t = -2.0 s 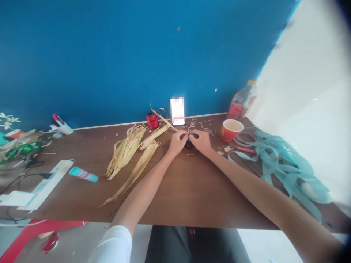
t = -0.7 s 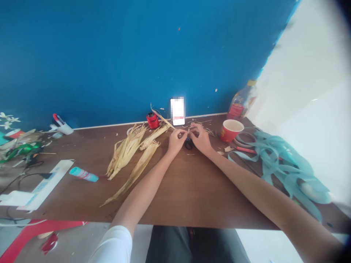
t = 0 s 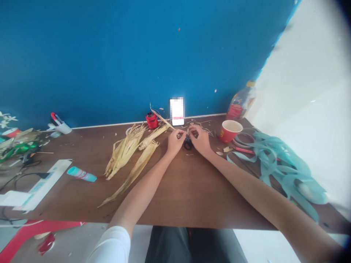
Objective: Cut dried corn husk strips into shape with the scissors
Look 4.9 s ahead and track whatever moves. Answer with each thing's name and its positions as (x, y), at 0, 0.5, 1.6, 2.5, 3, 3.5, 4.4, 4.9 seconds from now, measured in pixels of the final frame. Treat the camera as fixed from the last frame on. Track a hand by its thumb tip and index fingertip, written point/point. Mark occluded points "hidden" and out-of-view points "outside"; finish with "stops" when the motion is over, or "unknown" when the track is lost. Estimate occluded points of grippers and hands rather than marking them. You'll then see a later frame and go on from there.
black-handled scissors: (187, 142) (187, 142) (185, 141) (183, 144) (186, 138) (185, 150) (193, 130) (192, 130)
wide dried corn husk: (136, 169) (136, 169) (147, 157) (152, 155) (156, 154) (167, 152) (187, 119) (184, 118)
small corn husk piece: (188, 131) hidden (219, 151) stops
left hand: (185, 133)/(185, 134) (179, 130)/(183, 132) (164, 146)/(157, 148) (169, 134)/(170, 134) (186, 151)/(191, 152) (201, 170)/(204, 166) (183, 128)/(184, 133) (181, 129)/(183, 132)
right hand: (191, 133)/(189, 128) (204, 142)/(202, 140) (187, 141)/(186, 139) (189, 143)/(186, 130) (180, 138)/(181, 136) (185, 154)/(178, 144) (189, 130)/(193, 125) (188, 130)/(192, 125)

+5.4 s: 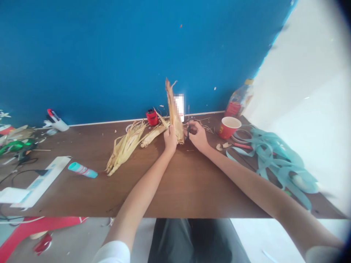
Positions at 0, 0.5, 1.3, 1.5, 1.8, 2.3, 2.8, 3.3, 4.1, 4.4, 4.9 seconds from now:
black-handled scissors: (189, 127) (183, 133) (186, 129) (186, 130) (188, 130) (188, 130) (187, 130) (188, 130) (189, 130) (187, 133) (185, 132)
wide dried corn husk: (174, 115) (152, 112) (154, 129) (150, 127) (155, 132) stops
narrow corn husk strip: (162, 120) (162, 120) (167, 122) (162, 116) (180, 102) (179, 111) (180, 112) (179, 113) (165, 113) (162, 109) (170, 108)
left hand: (172, 125)/(176, 131) (152, 132)/(148, 118) (173, 131)/(173, 129) (171, 128)/(171, 121) (178, 131)/(183, 126) (184, 130)/(179, 122) (185, 129)/(184, 130) (185, 128)/(181, 130) (179, 125)/(176, 127) (173, 123)/(171, 126) (181, 126)/(177, 126)
right hand: (185, 132)/(187, 125) (184, 137)/(182, 131) (186, 134)/(185, 128) (186, 134)/(185, 128) (186, 133)/(185, 127) (184, 134)/(185, 128) (185, 134)/(186, 128) (185, 134)/(187, 127) (185, 133)/(187, 128) (182, 137)/(183, 131) (181, 138)/(183, 130)

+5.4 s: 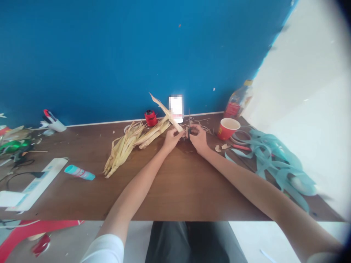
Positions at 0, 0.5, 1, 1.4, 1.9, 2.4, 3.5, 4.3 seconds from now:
black-handled scissors: (190, 129) (186, 132) (182, 135) (181, 136) (181, 136) (183, 136) (187, 134) (188, 131)
narrow corn husk strip: (167, 113) (153, 116) (145, 119) (145, 120) (146, 118) (148, 116) (156, 114) (160, 112)
left hand: (185, 131)/(184, 133) (177, 127)/(177, 130) (170, 124)/(171, 129) (168, 124)/(169, 129) (169, 124)/(170, 129) (171, 124)/(172, 129) (176, 126)/(175, 131) (177, 128)/(177, 130)
right hand: (187, 134)/(189, 127) (184, 136)/(183, 131) (182, 141)/(181, 136) (182, 142)/(180, 137) (182, 141)/(179, 137) (183, 141)/(179, 138) (188, 139)/(185, 140) (189, 136)/(187, 135)

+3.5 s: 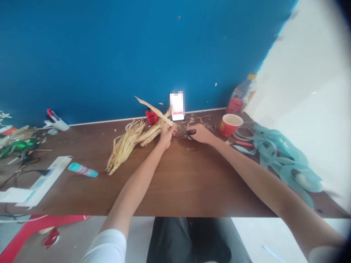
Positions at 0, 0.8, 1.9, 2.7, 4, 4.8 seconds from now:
narrow corn husk strip: (156, 111) (161, 109) (193, 107) (157, 118) (159, 114) (167, 107)
left hand: (177, 124)/(176, 128) (178, 125)/(178, 128) (186, 132)/(182, 131) (174, 123)/(172, 123) (177, 124)/(176, 127) (176, 125)/(176, 129)
right hand: (190, 137)/(186, 137) (190, 133)/(188, 132) (184, 128)/(187, 124) (183, 136)/(183, 132) (187, 137)/(185, 139) (188, 138)/(183, 137)

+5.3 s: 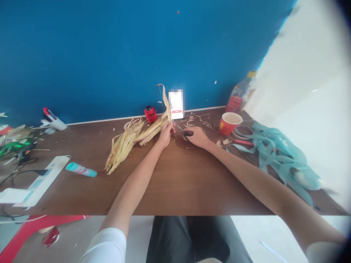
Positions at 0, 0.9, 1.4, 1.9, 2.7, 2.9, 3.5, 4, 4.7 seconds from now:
narrow corn husk strip: (167, 103) (167, 99) (159, 106) (162, 103) (167, 101) (168, 101) (166, 103) (165, 110) (171, 112)

